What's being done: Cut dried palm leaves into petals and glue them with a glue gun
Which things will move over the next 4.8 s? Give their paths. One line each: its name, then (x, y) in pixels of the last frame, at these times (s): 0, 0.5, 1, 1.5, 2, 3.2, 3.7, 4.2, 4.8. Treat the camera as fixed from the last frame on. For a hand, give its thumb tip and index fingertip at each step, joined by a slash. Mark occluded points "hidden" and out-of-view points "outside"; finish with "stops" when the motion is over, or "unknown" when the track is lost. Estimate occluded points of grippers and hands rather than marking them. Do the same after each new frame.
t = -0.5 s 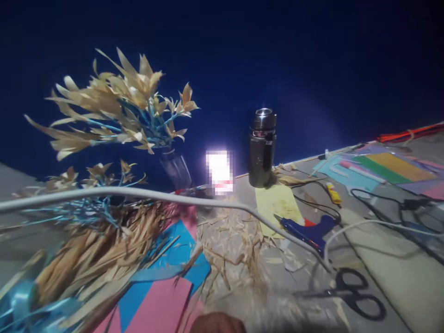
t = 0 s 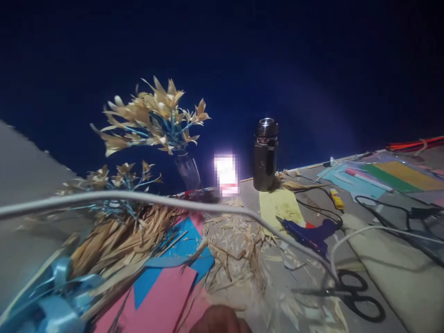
black-handled scissors: (337, 292) (337, 292) (337, 285) (253, 240) (253, 248) (247, 273) (257, 263) (260, 256) (261, 262)
small palm leaf petal: hidden outside (199, 254) (223, 264) (229, 264) (220, 268) (239, 284) (242, 282) (247, 283)

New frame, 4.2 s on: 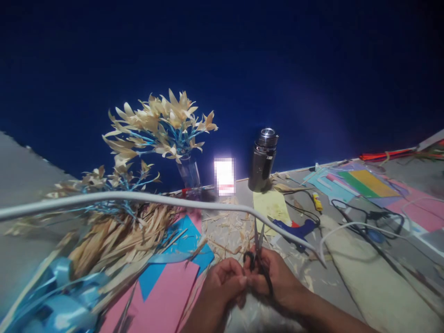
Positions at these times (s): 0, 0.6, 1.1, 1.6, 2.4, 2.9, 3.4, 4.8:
black-handled scissors: (258, 254) (259, 259) (260, 259) (264, 250) (268, 277) (267, 278) (266, 281) (277, 302)
small palm leaf petal: (245, 277) (249, 277) (249, 278) (247, 274) (227, 256) (227, 256) (227, 256) (221, 256)
left hand: (247, 278)/(238, 285) (252, 283)/(242, 288) (251, 284)/(245, 288) (249, 275)/(248, 280) (227, 256)/(223, 259) (226, 255)/(222, 260) (227, 255)/(222, 262) (219, 252)/(214, 258)
right hand: (243, 288)/(248, 270) (244, 298)/(252, 272) (245, 295)/(254, 273) (246, 276)/(253, 263) (285, 294)/(284, 284) (285, 299)/(280, 296) (292, 306)/(287, 295) (250, 253)/(250, 255)

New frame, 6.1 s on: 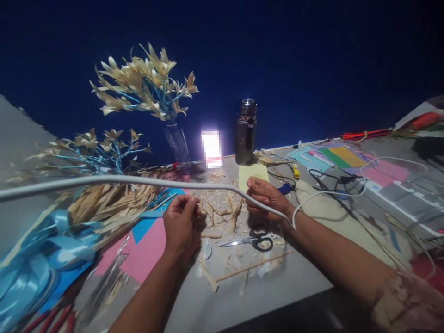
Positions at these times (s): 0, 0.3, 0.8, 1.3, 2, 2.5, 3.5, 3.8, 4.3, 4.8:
small palm leaf petal: (196, 197) (204, 201) (209, 205) (212, 207) (220, 209) hidden hidden hidden hidden hidden
thin dried palm leaf strip: (237, 207) (236, 206) (235, 209) (233, 210) (226, 213) (229, 225) (226, 216) (225, 212) (228, 221) (225, 217)
left hand: (200, 198)/(193, 202) (207, 201)/(201, 206) (211, 203)/(204, 208) (216, 206)/(208, 212) (218, 207)/(221, 208) (231, 217)/(229, 226) (220, 212)/(210, 225) (221, 210)/(212, 220) (225, 215)/(222, 227) (219, 208)/(214, 218)
right hand: (251, 186)/(251, 189) (237, 199)/(235, 199) (249, 220)/(249, 222) (242, 210)/(245, 212) (228, 217)/(230, 222) (229, 234)/(232, 239) (230, 235)/(235, 233) (228, 233)/(234, 231) (230, 231)/(234, 237) (227, 219)/(225, 214)

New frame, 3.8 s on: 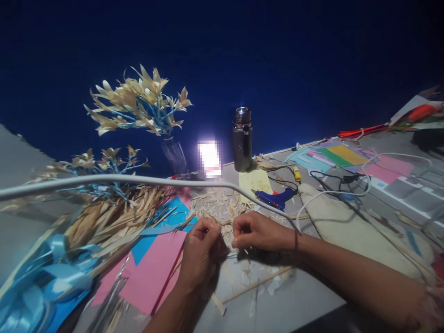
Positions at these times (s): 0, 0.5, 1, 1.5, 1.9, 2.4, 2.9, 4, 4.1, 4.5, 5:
thin dried palm leaf strip: (227, 225) (231, 235) (228, 230) (229, 234) (226, 225) (232, 230) (230, 230) (229, 234) (229, 233) (230, 238) (233, 241)
left hand: (222, 223)/(214, 235) (228, 228)/(225, 241) (220, 222)/(216, 231) (213, 219)/(219, 227) (218, 222)/(216, 227) (232, 236)/(235, 240) (226, 228)/(228, 232) (229, 227)/(228, 240) (227, 226)/(226, 239) (228, 231)/(226, 242) (231, 236)/(226, 247)
right hand: (232, 247)/(239, 245) (234, 245)/(238, 251) (229, 232)/(228, 227) (232, 240)/(235, 242) (233, 234)/(235, 233) (232, 228)/(237, 234) (231, 227)/(235, 235) (227, 234)/(235, 242) (225, 229)/(232, 240) (225, 237)/(235, 242) (233, 241)/(236, 243)

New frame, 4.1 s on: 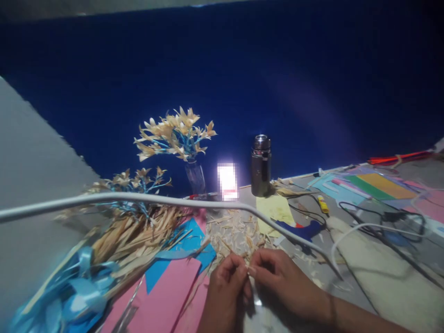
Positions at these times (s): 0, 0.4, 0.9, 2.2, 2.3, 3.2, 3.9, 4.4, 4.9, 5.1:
thin dried palm leaf strip: (248, 271) (250, 277) (253, 282) (247, 270) (249, 274) (256, 282) (255, 275) (251, 264) (258, 294) (257, 291)
left hand: (247, 262)/(245, 277) (248, 269)/(245, 281) (253, 276)/(245, 288) (253, 268)/(246, 277) unknown
right hand: (245, 266)/(252, 280) (245, 276)/(255, 283) (253, 282)/(257, 284) (248, 273)/(251, 280) (248, 279)/(250, 279) (251, 278)/(260, 285) (249, 276)/(253, 279) (253, 268)/(252, 265) unknown

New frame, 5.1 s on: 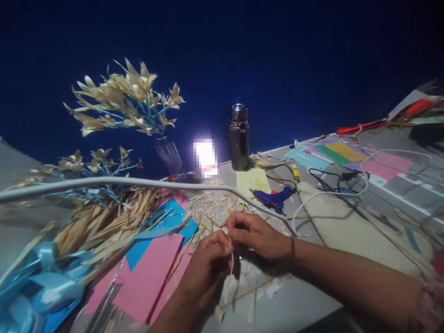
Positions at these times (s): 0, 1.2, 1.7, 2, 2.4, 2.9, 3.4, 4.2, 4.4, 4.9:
thin dried palm leaf strip: (232, 252) (223, 254) (226, 245) (227, 240) (229, 238) (228, 240) (228, 240) (227, 228) (223, 232) (219, 230)
left hand: (233, 250)/(228, 252) (229, 249)/(228, 251) (229, 247)/(230, 243) (232, 239)/(223, 237) (234, 240)/(225, 243) (230, 240)/(227, 242) (228, 234)/(225, 247) (224, 234)/(218, 230) (229, 233)/(225, 233) (217, 225)/(219, 227)
right hand: (228, 232)/(232, 236) (225, 237)/(225, 227) (228, 229)/(235, 231) (229, 227)/(236, 230) (228, 234)/(232, 236) (226, 237)/(234, 237) (227, 241)/(224, 236) (230, 228)/(235, 231) (225, 235)/(231, 236) (271, 260)/(266, 251)

